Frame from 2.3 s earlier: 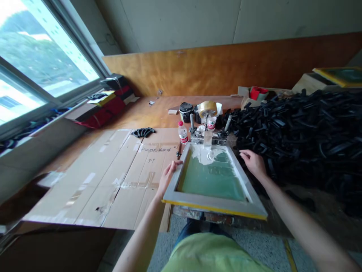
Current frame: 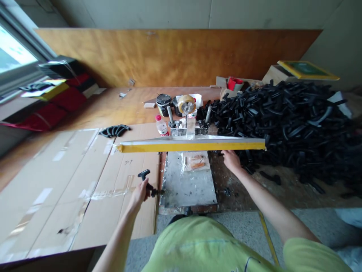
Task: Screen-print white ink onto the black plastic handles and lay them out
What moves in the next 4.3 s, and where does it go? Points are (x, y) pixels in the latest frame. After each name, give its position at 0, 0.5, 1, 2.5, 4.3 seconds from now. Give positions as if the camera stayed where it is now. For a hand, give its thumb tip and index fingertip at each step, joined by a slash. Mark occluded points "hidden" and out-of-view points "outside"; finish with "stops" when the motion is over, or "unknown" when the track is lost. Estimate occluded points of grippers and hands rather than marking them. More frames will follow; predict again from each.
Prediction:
hinged printing screen with yellow edge: (191, 142) (191, 142) (191, 171) (193, 152) (190, 176)
black plastic handle: (145, 180) (131, 195) stops
black plastic handle: hidden (194, 162) hidden hidden (129, 196)
left hand: (150, 178)/(152, 190) (147, 160)/(151, 163) (149, 162)/(160, 160) (147, 146)/(156, 145) (154, 165)/(163, 162)
right hand: (223, 158)/(218, 156) (193, 160)/(190, 162) (210, 147)/(208, 147) (211, 139)/(211, 137) (214, 145)/(211, 140)

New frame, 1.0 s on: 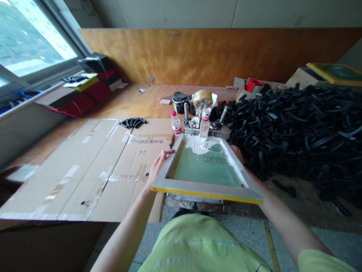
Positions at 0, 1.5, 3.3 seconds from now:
hinged printing screen with yellow edge: (204, 166) (207, 149) (202, 171)
left hand: (165, 152)/(173, 152) (165, 137)/(173, 138) (168, 157)/(175, 156)
right hand: (222, 148)/(220, 147) (224, 139)/(224, 138) (226, 145)/(224, 140)

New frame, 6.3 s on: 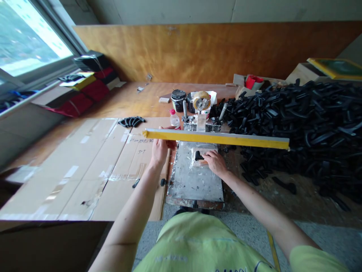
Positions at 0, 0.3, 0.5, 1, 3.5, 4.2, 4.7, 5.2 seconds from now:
hinged printing screen with yellow edge: (212, 137) (202, 171) (199, 170) (200, 170) (204, 166) (199, 169) (199, 171) (212, 131)
small wooden squeegee: (201, 122) (201, 122) (197, 133) (195, 155) (199, 129) (199, 158) (196, 143) (202, 122)
black plastic handle: (201, 156) hidden hidden hidden (134, 192) stops
left hand: (162, 128)/(175, 131) (168, 158)/(175, 157) (177, 169)/(174, 162) (177, 169)/(175, 163) (164, 151)/(173, 151) (176, 170)/(175, 165) (176, 169)/(174, 164) (161, 132)/(171, 130)
right hand: (205, 159)/(201, 156) (227, 143)/(225, 140) (205, 138)/(204, 130) (204, 157)/(202, 159) unknown

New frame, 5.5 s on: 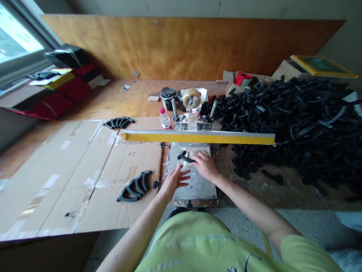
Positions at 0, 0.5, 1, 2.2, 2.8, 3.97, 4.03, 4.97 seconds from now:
hinged printing screen with yellow edge: (197, 137) (197, 137) (197, 137) (197, 137) (197, 137) (197, 137) (197, 137) (196, 164)
black plastic handle: (186, 158) (125, 209) (123, 202) hidden hidden hidden hidden hidden
bunch of black plastic handles: hidden hidden hidden (134, 187) (132, 187) (112, 133) stops
black plastic handle: hidden hidden (216, 145) (197, 155) (197, 155) (197, 155) (197, 155) hidden
left hand: (176, 157)/(182, 158) (128, 205)/(137, 206) (132, 198)/(133, 202) (137, 192)/(129, 186) (145, 186)/(138, 186) (121, 139)/(114, 133) (121, 142)/(114, 136) (155, 153)/(166, 152)
right hand: (195, 163)/(194, 161) (230, 141)/(228, 139) (214, 148)/(213, 144) (140, 187)/(146, 184) (143, 183)/(144, 184) (117, 144)/(117, 140) (118, 148)/(116, 144) unknown

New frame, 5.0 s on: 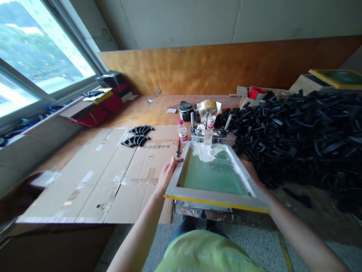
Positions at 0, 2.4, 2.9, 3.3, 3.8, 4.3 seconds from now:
hinged printing screen with yellow edge: (210, 172) (215, 145) (215, 145) (215, 156) (208, 179) (207, 179)
small wooden squeegee: (208, 137) (208, 137) (208, 137) (208, 137) (206, 149) (207, 166)
black plastic handle: hidden (171, 174) (160, 186) stops
left hand: (175, 159)/(183, 160) (177, 175)/(179, 187) (171, 156)/(171, 161) (173, 147)/(183, 148) (186, 178)/(184, 171) (185, 177)/(183, 171)

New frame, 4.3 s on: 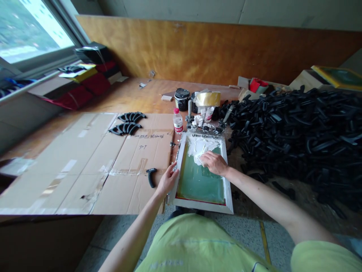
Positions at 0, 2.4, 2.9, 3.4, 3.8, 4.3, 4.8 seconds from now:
hinged printing screen with yellow edge: (201, 172) (215, 139) stops
small wooden squeegee: (203, 159) (207, 122) stops
white tissue: hidden hidden hidden (246, 145) (215, 176) (204, 171) (194, 168)

